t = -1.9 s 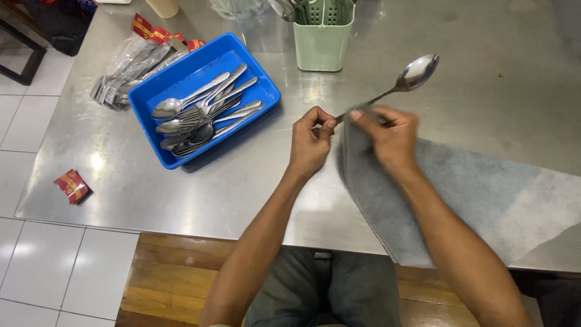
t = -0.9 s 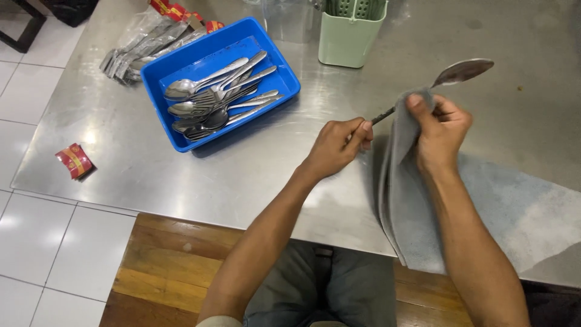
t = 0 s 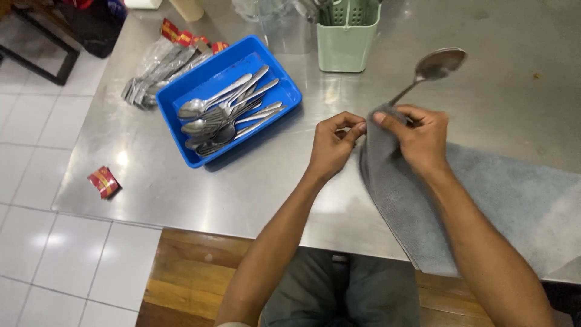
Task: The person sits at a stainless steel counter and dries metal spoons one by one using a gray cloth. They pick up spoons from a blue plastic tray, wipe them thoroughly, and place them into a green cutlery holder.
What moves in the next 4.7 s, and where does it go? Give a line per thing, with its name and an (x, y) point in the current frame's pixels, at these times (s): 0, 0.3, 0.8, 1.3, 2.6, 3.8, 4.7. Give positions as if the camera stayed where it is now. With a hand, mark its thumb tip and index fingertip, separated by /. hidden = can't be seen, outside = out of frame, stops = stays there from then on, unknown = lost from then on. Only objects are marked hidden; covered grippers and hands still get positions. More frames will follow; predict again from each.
metal spoon: (399, 95) (397, 94) (406, 107) (384, 92) (403, 103) (394, 98) (382, 101)
gray cloth: (458, 200) (469, 201) (486, 201) (465, 197) stops
left hand: (365, 125)/(368, 124) (363, 127)/(366, 129) (368, 137)/(373, 144) (362, 129)/(367, 125) (369, 130)/(371, 121) (362, 130)/(368, 139) (358, 131)/(365, 145)
right hand: (378, 108)/(390, 113) (376, 113)/(386, 116) (408, 96)/(413, 99) (368, 119)/(376, 115) (406, 91)/(413, 98) (389, 97)/(396, 98) (364, 117)/(371, 114)

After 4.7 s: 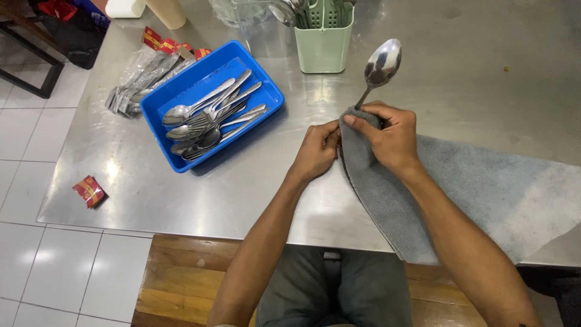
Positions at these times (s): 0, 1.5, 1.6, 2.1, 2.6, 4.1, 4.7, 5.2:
metal spoon: (361, 102) (341, 112) (334, 115) (318, 111) (334, 109) (347, 121) (336, 123) (349, 128)
gray cloth: (445, 193) (446, 189) (447, 191) (444, 192) (451, 194) (451, 192) (467, 184) (464, 191)
left hand: (341, 131)/(349, 145) (340, 120)/(348, 116) (338, 119)/(345, 117) (317, 107)/(327, 111) (332, 113)/(337, 109) (343, 125)/(344, 126) (339, 121)/(347, 129) (349, 132)/(353, 144)
right hand: (345, 117)/(352, 114) (328, 139)/(333, 137) (324, 142)/(329, 140) (325, 145)/(328, 144) (353, 114)/(364, 107) (365, 100)/(360, 98) (358, 103)/(361, 99) (364, 105)/(361, 104)

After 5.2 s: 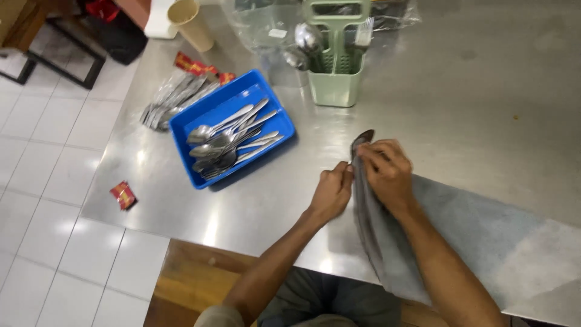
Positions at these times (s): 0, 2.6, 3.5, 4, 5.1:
metal spoon: (221, 124) (221, 124) (253, 148) (324, 145) (313, 148)
gray cloth: (447, 241) (432, 238) (432, 238) (456, 245) (431, 240)
left hand: (349, 167)/(353, 177) (289, 267)/(313, 258) (279, 207)/(287, 191) (328, 144)/(343, 150) (340, 152)/(335, 142)
right hand: (362, 148)/(360, 148) (230, 96)/(238, 88) (272, 146)/(279, 152) (344, 161)/(348, 154) (352, 153)/(356, 149)

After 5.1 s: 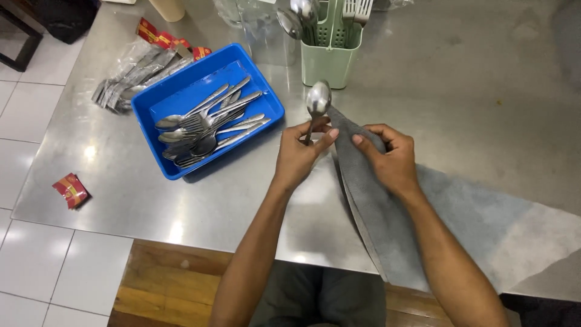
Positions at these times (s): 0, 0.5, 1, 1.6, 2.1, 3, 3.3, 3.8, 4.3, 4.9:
metal spoon: (311, 125) (319, 120) (318, 122) (341, 140) (335, 139) (331, 137) stops
gray cloth: (436, 223) (446, 229) (441, 225) (440, 228) (439, 227) (437, 222) (438, 225) (439, 225) (442, 226) (445, 227)
left hand: (341, 131)/(333, 121) (343, 118)/(338, 114) (340, 124)/(337, 119) (362, 152)/(355, 142) (354, 145)/(353, 136) (353, 142)/(354, 130) (355, 144)/(354, 134) (352, 144)/(348, 136) (353, 143)/(348, 136) (332, 132)/(341, 135)
right hand: (352, 132)/(356, 129) (356, 137)/(365, 130) (360, 133)/(365, 122) (363, 136)/(365, 132) (363, 140)/(366, 136) (349, 151)/(359, 143) (351, 150)/(364, 128) (358, 147)/(373, 130) (360, 144)/(361, 139) (383, 139)/(380, 140)

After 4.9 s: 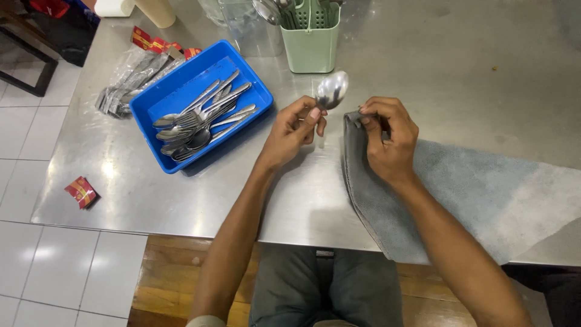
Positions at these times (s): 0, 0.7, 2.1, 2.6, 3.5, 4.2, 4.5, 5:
metal spoon: (311, 113) (319, 130) (319, 129) (317, 128) (317, 132) (316, 130) stops
gray cloth: (440, 195) (426, 192) (426, 192) (424, 193) (444, 193) (444, 194) (441, 190) (447, 194)
left hand: (317, 111)/(327, 114) (326, 129)/(336, 126) (328, 128)/(336, 125) (317, 130)/(328, 124) (321, 133)/(329, 130) (321, 129)/(328, 125) (318, 126)/(326, 120) (317, 123)/(318, 126)
right hand: (366, 111)/(363, 112) (364, 104)/(368, 101) (339, 113)/(340, 109) (333, 123)/(327, 123) (338, 117)/(332, 115) (340, 118)/(332, 113) (328, 130)/(320, 124) (341, 128)/(334, 125)

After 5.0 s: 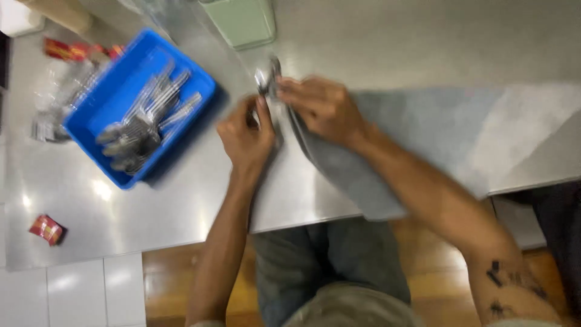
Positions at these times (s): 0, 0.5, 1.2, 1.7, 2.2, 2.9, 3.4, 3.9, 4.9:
metal spoon: (257, 107) (267, 103) (268, 110) (271, 109) (264, 113) (270, 111) (269, 109) (265, 110) (283, 117)
gray cloth: (409, 145) (384, 143) (380, 155) (396, 145) (394, 145) (407, 142) (404, 142) (396, 145) (396, 145)
left hand: (260, 100)/(263, 102) (270, 105)/(271, 95) (274, 112)/(277, 98) (274, 112)/(281, 101) (267, 111)/(276, 102) (271, 109)/(278, 102) (272, 108)/(279, 100) (271, 104)/(273, 98) (284, 112)/(296, 140)
right hand: (285, 99)/(276, 99) (288, 83)/(283, 78) (286, 90)/(279, 88) (292, 83)/(289, 78) (289, 88)/(280, 86) (293, 78)/(285, 72) (288, 89)/(276, 86) (284, 86)/(278, 79) (304, 77)/(308, 69)

